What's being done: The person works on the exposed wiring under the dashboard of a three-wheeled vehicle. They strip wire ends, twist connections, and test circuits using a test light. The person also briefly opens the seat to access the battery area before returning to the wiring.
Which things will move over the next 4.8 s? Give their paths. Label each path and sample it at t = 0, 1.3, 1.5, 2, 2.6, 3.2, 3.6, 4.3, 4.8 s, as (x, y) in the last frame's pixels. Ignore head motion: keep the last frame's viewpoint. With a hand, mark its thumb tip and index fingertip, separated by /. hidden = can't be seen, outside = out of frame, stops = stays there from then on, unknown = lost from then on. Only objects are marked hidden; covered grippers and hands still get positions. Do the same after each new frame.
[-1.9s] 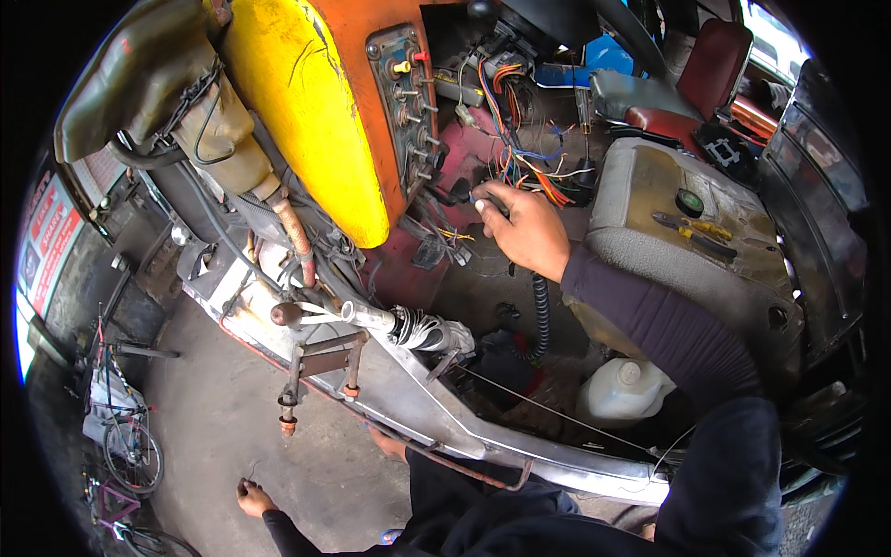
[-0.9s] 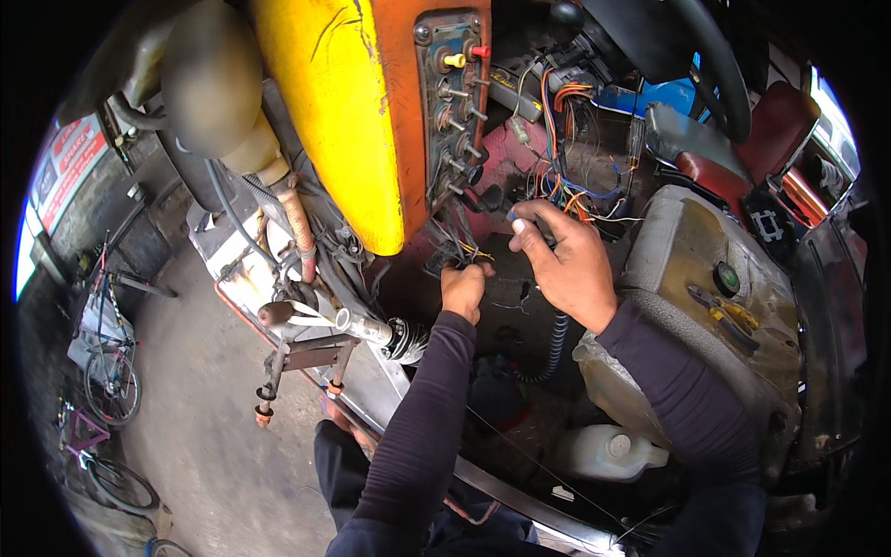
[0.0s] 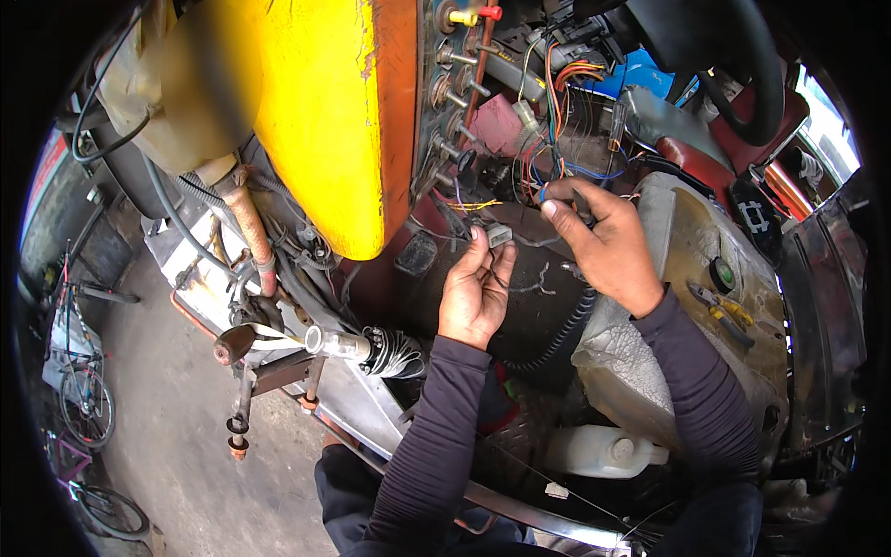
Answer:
black test light with coiled cord: (582, 212) (548, 237) (558, 233) (565, 231) (574, 230) (599, 228) (591, 252) (743, 223) (761, 198)
grey plastic wire connector: (497, 235) (503, 229) (504, 226) (478, 260) (486, 256) hidden hidden hidden hidden
blue wire: (543, 192) (533, 233) (535, 226) (546, 220) (535, 213) (543, 197) (543, 208) (514, 207) (504, 203)
left hand: (471, 232)/(486, 232) (481, 227)/(496, 226) (496, 236)/(500, 224) (468, 279)/(434, 270) (489, 267)/(466, 257) (504, 229)/(502, 215) (529, 203)/(532, 186) (478, 195)/(483, 182) (465, 193)/(476, 184)
right hand: (550, 207)/(547, 194) (531, 240)/(527, 221) (543, 236)/(535, 219) (545, 228)/(536, 211) (542, 224)/(535, 205) (549, 213)/(550, 192) (539, 236)/(533, 202) (731, 233)/(745, 212) (746, 195)/(753, 182)

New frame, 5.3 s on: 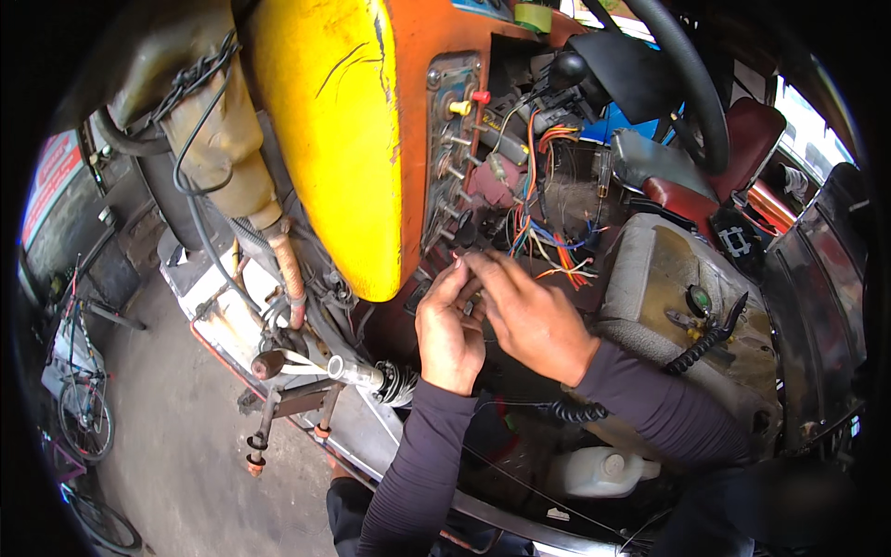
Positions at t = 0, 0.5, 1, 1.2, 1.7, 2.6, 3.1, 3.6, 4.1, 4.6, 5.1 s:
grey plastic wire connector: hidden hidden (457, 309) (457, 311) (472, 309) (477, 293) (501, 267) (506, 254) (510, 267) (506, 264) (503, 261)
blue wire: (471, 260) (548, 208) (545, 263) (542, 276) (560, 246) (589, 204) (583, 201) (571, 204) (543, 210) (546, 225) (536, 227)
orange and yellow wire pair: (546, 273) (546, 273) (546, 273) (546, 273) (561, 269) (586, 263) (563, 248) (545, 238) (523, 250) stops
left hand: (452, 265)/(468, 255) (461, 301)/(460, 288) (458, 329)/(450, 317) (475, 341)/(467, 324) (476, 309)/(473, 301) (472, 303)/(469, 278) (501, 264)/(506, 247) (508, 251)/(517, 241) (528, 258)/(518, 250) (502, 238)/(513, 252) (508, 251)/(513, 245)
right hand: (494, 303)/(477, 258) (562, 233)/(563, 215) (563, 280)/(557, 263) (556, 292)/(551, 274) (575, 270)/(566, 240) (589, 211)/(585, 205) (582, 206)/(572, 200) (567, 212)/(559, 207) (542, 216)/(536, 212) (525, 257)/(522, 236) (520, 259)/(519, 243)

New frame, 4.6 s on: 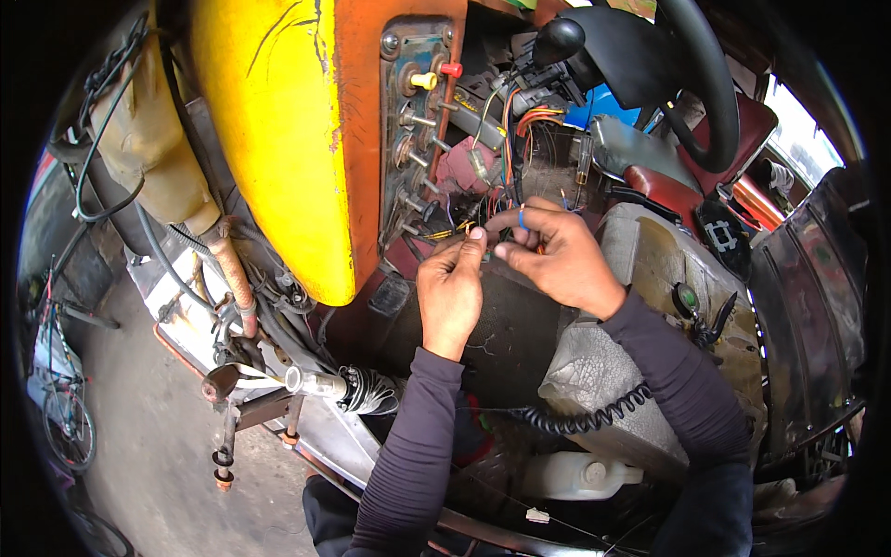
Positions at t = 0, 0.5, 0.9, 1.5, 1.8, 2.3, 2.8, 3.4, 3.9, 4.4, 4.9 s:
grey plastic wire connector: (477, 260) (474, 257) (471, 254) (463, 249) (465, 250) (475, 250) (476, 258) (468, 250) stops
blue wire: (522, 219) (511, 220) (526, 225) (536, 220) (535, 214) (539, 224) (530, 234) (540, 232) (530, 232) (527, 231) (521, 238)
orange and yellow wire pair: (490, 233) (495, 237) (501, 237) (494, 225) (497, 225) (498, 232) (493, 254) (493, 248) (488, 249) stops
left hand: (472, 232)/(485, 246) (479, 247)/(485, 240) (480, 250)/(484, 247) (486, 244)/(485, 236) (491, 251)/(481, 231) (479, 261)/(473, 235) (485, 259)/(485, 243) (481, 257)/(468, 230) (481, 260)/(470, 232) (481, 261)/(473, 238) (479, 259)/(471, 244)
right hand: (498, 254)/(495, 230) (492, 255)/(491, 237) (494, 247)/(488, 239) (499, 230)/(492, 219) (499, 219)/(490, 213) (505, 238)/(503, 237) (505, 260)/(502, 250) (506, 255)/(502, 244) (498, 256)/(496, 244) (494, 258)/(494, 244) (489, 263)/(490, 251)

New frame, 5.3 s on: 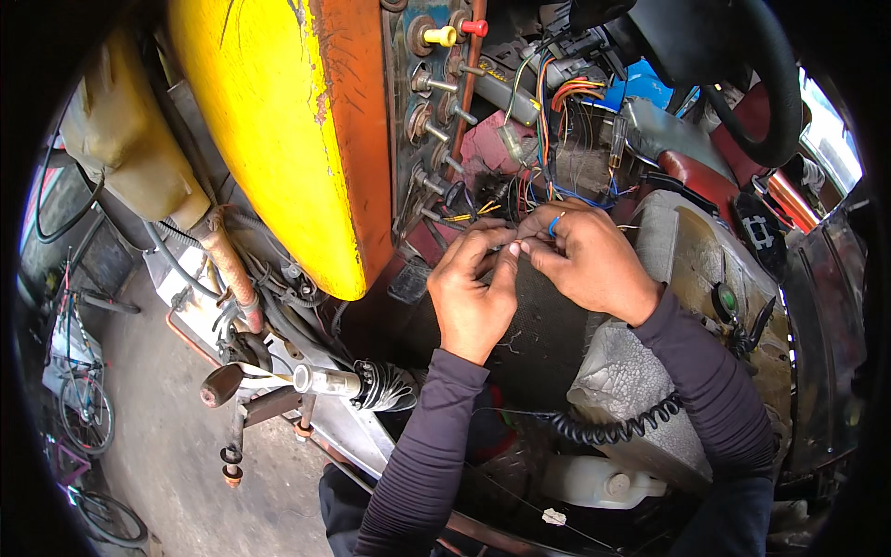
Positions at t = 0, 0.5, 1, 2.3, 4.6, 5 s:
grey plastic wire connector: (503, 248) (499, 240) (511, 232) (518, 214) hidden (495, 244)
blue wire: (553, 226) (555, 223) (563, 204) (609, 100) (584, 179) (541, 145)
orange and yellow wire pair: (519, 242) (518, 239) (529, 227) (553, 213) (541, 229) (534, 245)
left hand: (511, 246)/(506, 232) (511, 244)/(502, 228) (517, 233)/(513, 222) (524, 216)/(525, 206) (521, 233)/(522, 221) (502, 239)/(501, 229)
right hand: (531, 250)/(532, 238) (533, 247)/(536, 238) (545, 227)/(546, 219) (608, 103)/(604, 102) (586, 201)/(583, 193) (543, 169)/(542, 153)

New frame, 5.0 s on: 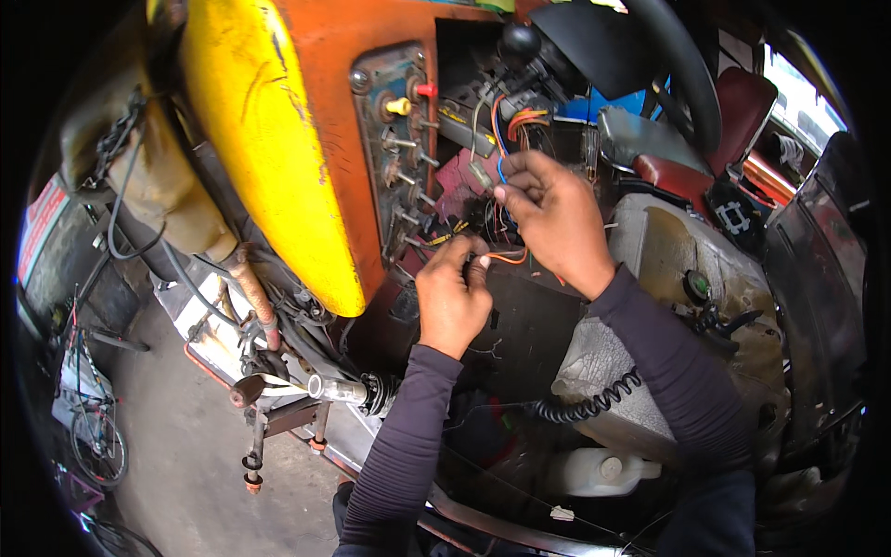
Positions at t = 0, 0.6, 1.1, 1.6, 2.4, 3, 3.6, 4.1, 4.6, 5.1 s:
grey plastic wire connector: (473, 260) (468, 254) (464, 268) (468, 272) (469, 266) (470, 267) (475, 269) (469, 275) stops
blue wire: (501, 170) (512, 239) (514, 251) (516, 256) (508, 255) (503, 261) (495, 263) (507, 228) (455, 214) (515, 157)
orange and yellow wire pair: (508, 258) (487, 250) (483, 260) (485, 262) (483, 265) (484, 266) (485, 264) (489, 267) (481, 281) (504, 273)
left hand: (479, 256)/(478, 247) (479, 262)/(467, 240) (473, 277)/(444, 259) (444, 269)/(457, 267) (481, 273)/(461, 245) (484, 275)/(473, 249) (484, 272)/(481, 257) (476, 275)/(475, 264) (471, 285)/(469, 276) (476, 281)/(475, 271)
right hand: (505, 191)/(503, 177) (502, 256)/(505, 244) (502, 265)/(500, 250) (506, 268)/(501, 251) (497, 273)/(502, 257) (499, 274)/(499, 260) (511, 267)/(503, 258) (500, 250)/(489, 226) (483, 229)/(483, 209) (535, 170)/(531, 157)

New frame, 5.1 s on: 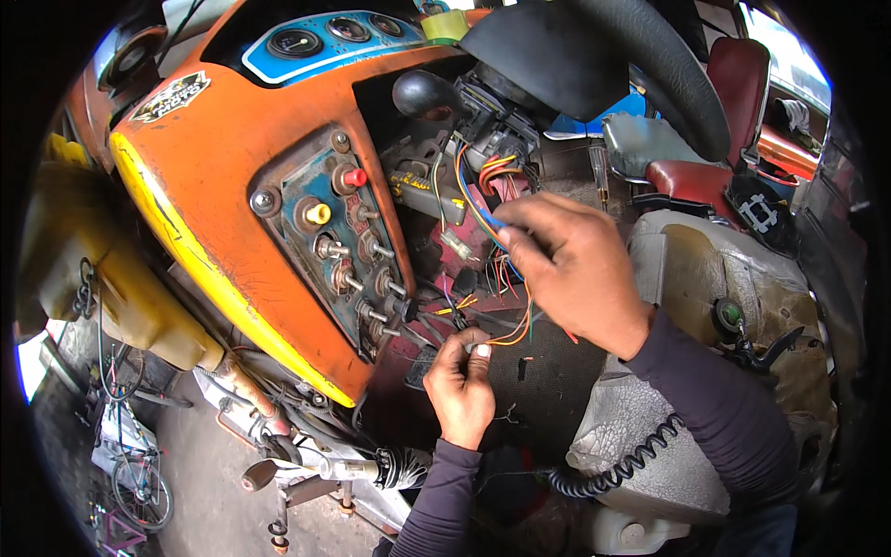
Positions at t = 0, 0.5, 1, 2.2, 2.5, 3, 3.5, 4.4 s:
black test light with coiled cord: (778, 347) (778, 347) (778, 347) (778, 347) (778, 347) (801, 280) (813, 279) (600, 337)
grey plastic wire connector: (473, 348) (485, 348) (491, 326) (462, 352) (464, 351) (460, 356) (471, 359) (467, 360)
blue wire: (490, 219) (543, 209) (529, 173) (517, 320) (510, 331) (515, 294) stops
orange and yellow wire pair: (512, 336) (518, 334) (522, 311) (496, 341) stops
left hand: (483, 347)/(480, 338) (492, 343)/(490, 335) (496, 327)/(495, 316) (470, 351)/(470, 338) (476, 352)/(474, 339) (468, 355)/(469, 345) stops
right hand: (512, 232)/(505, 216) (544, 214)/(539, 212) (527, 178)/(522, 179) (525, 323)/(525, 306) (518, 335)/(516, 321) (779, 272)/(794, 270) (786, 285)/(807, 264) (566, 308)/(541, 257)

